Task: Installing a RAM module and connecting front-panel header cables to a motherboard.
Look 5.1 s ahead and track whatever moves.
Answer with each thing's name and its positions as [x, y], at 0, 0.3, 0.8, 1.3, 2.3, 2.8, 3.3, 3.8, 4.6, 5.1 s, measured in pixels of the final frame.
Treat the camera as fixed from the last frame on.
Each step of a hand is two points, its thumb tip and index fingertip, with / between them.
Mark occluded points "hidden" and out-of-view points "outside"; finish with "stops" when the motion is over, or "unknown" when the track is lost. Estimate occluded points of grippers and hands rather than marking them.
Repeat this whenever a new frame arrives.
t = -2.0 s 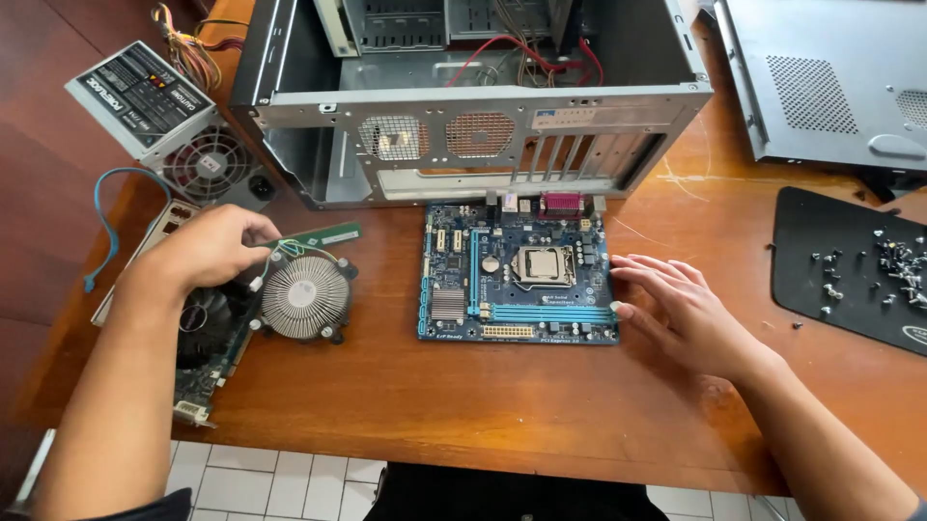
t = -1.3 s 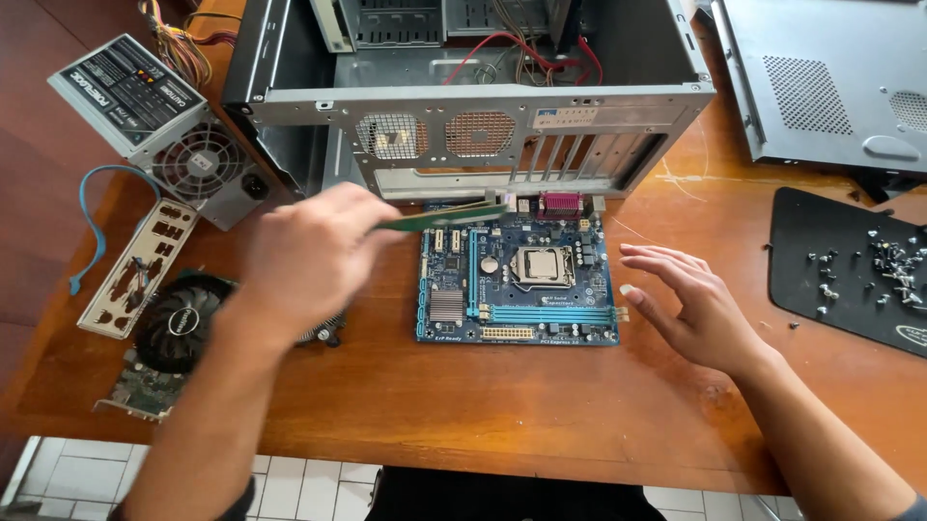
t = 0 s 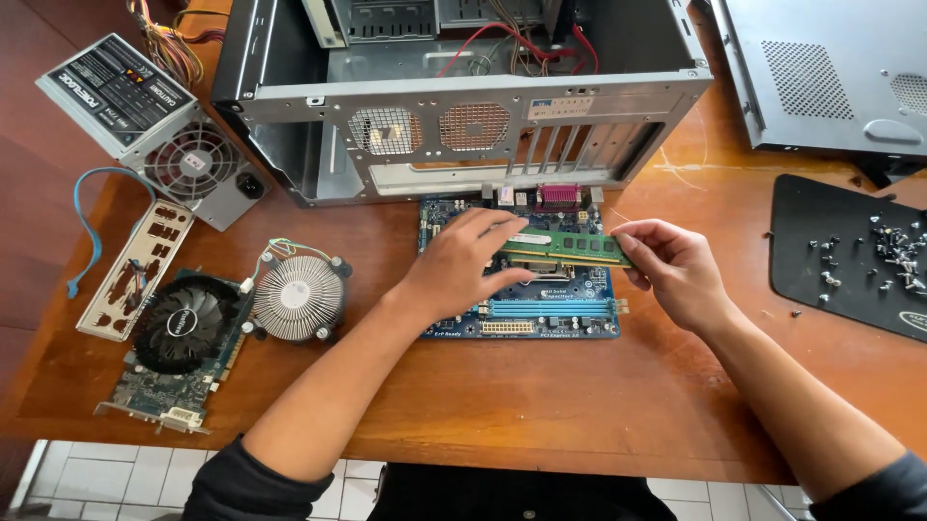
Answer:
green RAM module: [565, 246] [559, 247] [554, 243] [559, 242] [555, 295] [553, 300] [553, 301] stops
left hand: [532, 276]/[527, 226] [516, 263]/[515, 230] [511, 258]/[507, 226] [515, 247]/[515, 238] [507, 291]/[513, 291] [509, 298]/[517, 296] [508, 300]/[515, 299] [509, 302]/[514, 300] [510, 305]/[515, 301] [513, 310]/[514, 299]
right hand: [622, 242]/[614, 236] [616, 237]/[609, 231] [605, 248]/[607, 231] [604, 251]/[614, 239] [613, 285]/[613, 286] [614, 289]/[614, 290] [614, 293]/[612, 291] [614, 299]/[610, 298] [611, 303]/[606, 304] [610, 306]/[604, 303]

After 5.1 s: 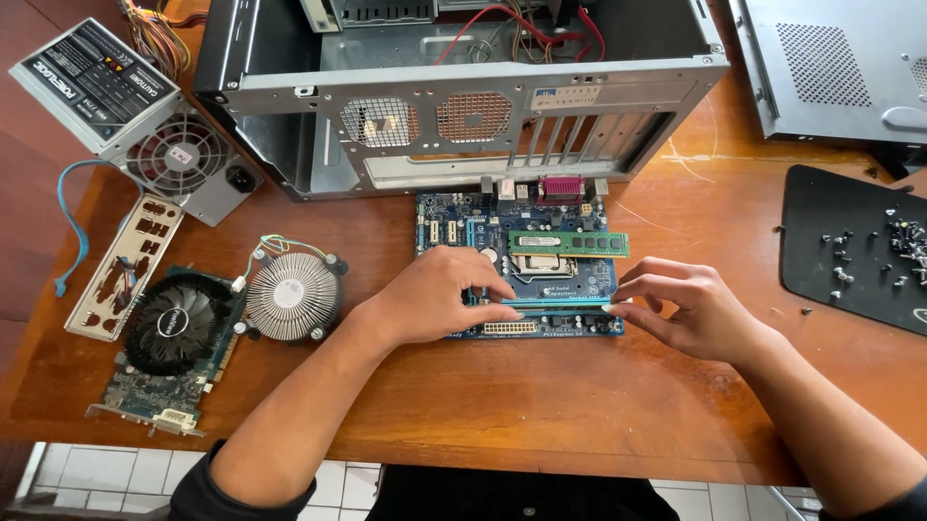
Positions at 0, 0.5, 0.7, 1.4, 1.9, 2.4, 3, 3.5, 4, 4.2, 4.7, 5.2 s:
left hand: [516, 311]/[516, 299] [512, 299]/[508, 282] [517, 311]/[511, 289] [508, 292]/[507, 292] [509, 300]/[508, 299] [508, 295]/[507, 296] [505, 302]/[494, 305] [504, 301]/[488, 309] [503, 301]/[490, 308] [509, 303]/[496, 303] [500, 280]/[478, 262] [522, 303]/[460, 215]
right hand: [616, 306]/[610, 303] [616, 301]/[612, 299] [617, 304]/[612, 300] [621, 290]/[620, 291] [619, 295]/[616, 296] [619, 293]/[613, 291] [614, 297]/[614, 302] [607, 299]/[617, 311] [608, 301]/[615, 308] [623, 282]/[619, 277] [621, 285]/[641, 301] [599, 306]/[643, 309]

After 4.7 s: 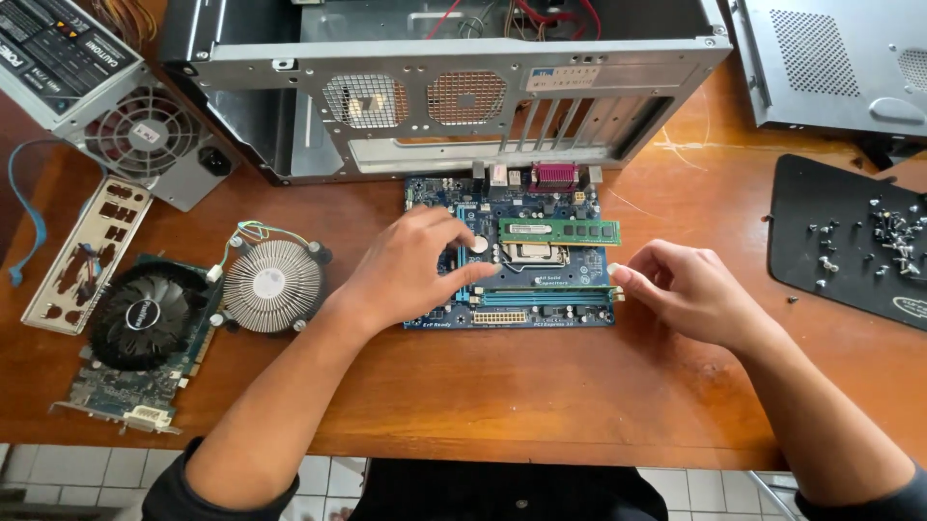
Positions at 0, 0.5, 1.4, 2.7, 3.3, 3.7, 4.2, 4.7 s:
left hand: [494, 269]/[471, 250] [517, 293]/[451, 201] [506, 296]/[449, 207] [509, 291]/[455, 198] [512, 296]/[456, 201] [509, 291]/[446, 314] [503, 287]/[453, 314] [496, 257]/[466, 258]
right hand: [615, 273]/[635, 290] [593, 295]/[636, 298] [598, 296]/[638, 303] [587, 298]/[637, 308] [596, 296]/[637, 296] [592, 292]/[645, 294] [593, 289]/[643, 297] [604, 239]/[608, 224]

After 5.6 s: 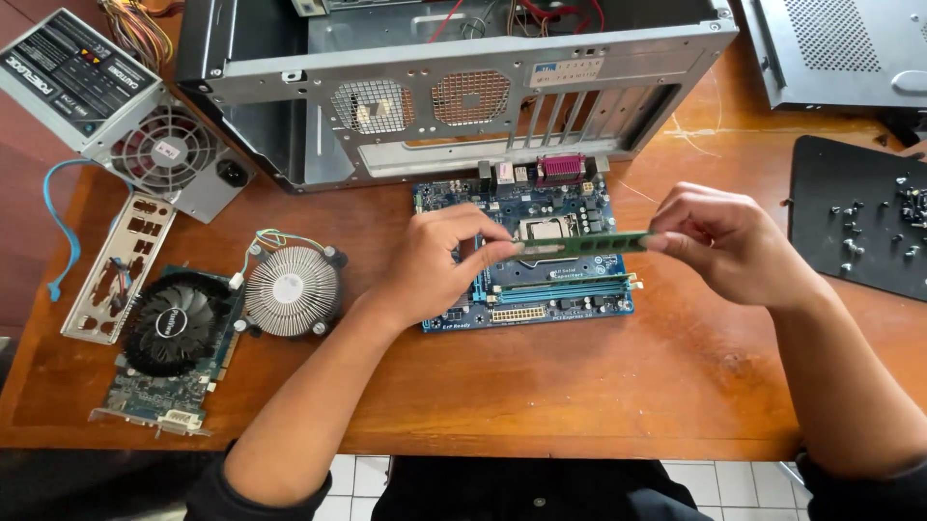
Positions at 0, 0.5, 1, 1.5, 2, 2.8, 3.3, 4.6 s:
green RAM module: [578, 246] [577, 266] [566, 286] [574, 267] [572, 262] hidden hidden [577, 276]
left hand: [515, 250]/[511, 246] [514, 259]/[509, 272] [517, 265]/[511, 280] [512, 247]/[514, 254] [512, 251]/[513, 256] [508, 207]/[508, 209] outside/[309, 8] [532, 288]/[530, 283]
right hand: [651, 240]/[654, 247] [642, 261]/[646, 273] [635, 273]/[641, 277] [633, 280]/[643, 290] [630, 261]/[659, 280] [772, 153]/[776, 168] unknown

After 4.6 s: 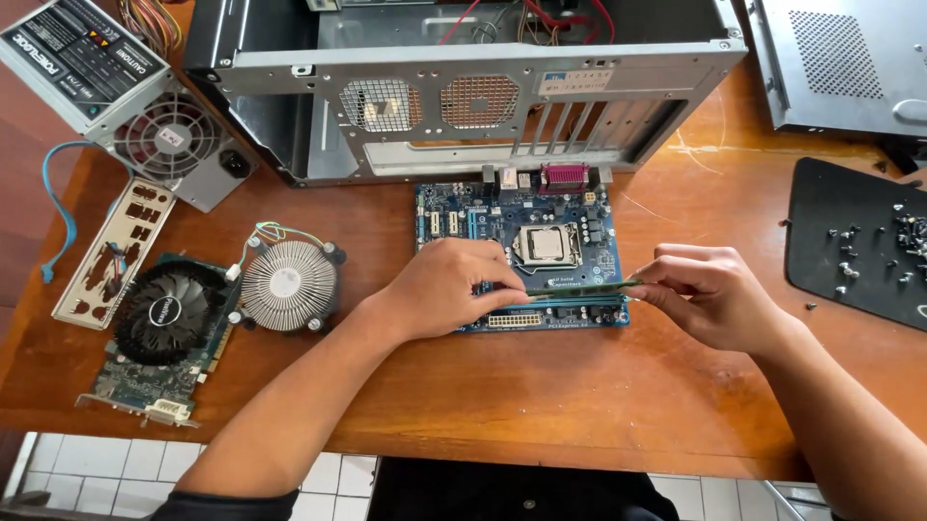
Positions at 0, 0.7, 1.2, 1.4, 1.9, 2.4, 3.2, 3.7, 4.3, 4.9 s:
left hand: [526, 300]/[524, 294] [527, 300]/[521, 297] [528, 288]/[520, 271] [524, 287]/[514, 266] [527, 292]/[512, 266] [531, 295]/[503, 228] [531, 300]/[496, 224] [529, 301]/[508, 232] [533, 295]/[513, 221] [528, 307]/[514, 297]
right hand: [634, 295]/[634, 293] [632, 307]/[634, 306] [636, 290]/[637, 279] [627, 293]/[633, 272] [621, 290]/[625, 271] [606, 296]/[605, 245] [606, 287]/[609, 210] [606, 289]/[602, 218] [616, 277]/[611, 210] [610, 310]/[617, 271]

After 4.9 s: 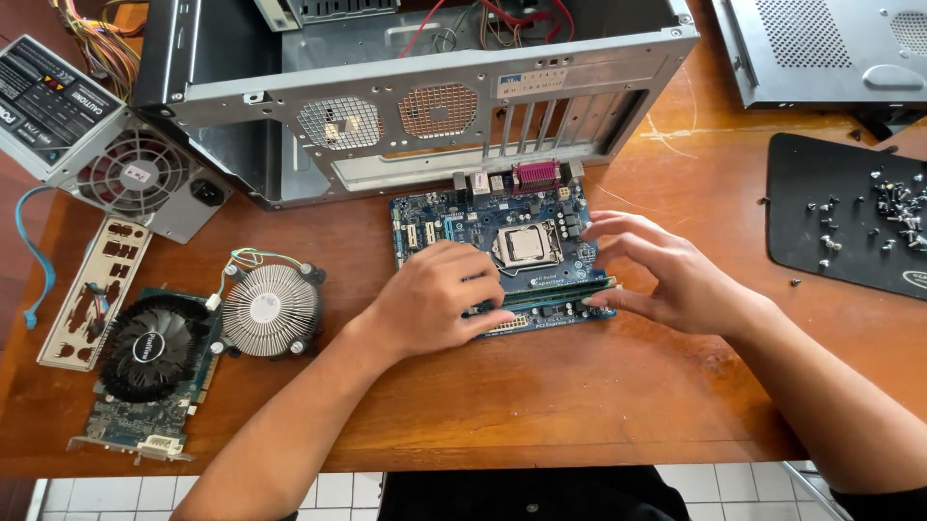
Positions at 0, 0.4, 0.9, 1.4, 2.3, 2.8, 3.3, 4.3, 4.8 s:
green RAM module: [549, 295] [549, 296] [555, 282] [551, 282] [550, 278] [567, 274] [566, 270] [554, 284] [547, 294]
left hand: [510, 311]/[496, 302] [505, 304]/[493, 299] [506, 271]/[504, 278] [498, 262]/[499, 270] [498, 269]/[496, 269] [512, 295]/[490, 251] [512, 293]/[490, 261] [508, 293]/[489, 294] [506, 304]/[487, 299]
right hand: [592, 307]/[595, 267] [593, 296]/[601, 287] [611, 262]/[613, 256] [620, 247]/[622, 254] [606, 286]/[610, 260] [636, 286]/[658, 282] [633, 272]/[632, 274] [611, 288]/[610, 280] [605, 294]/[603, 288]

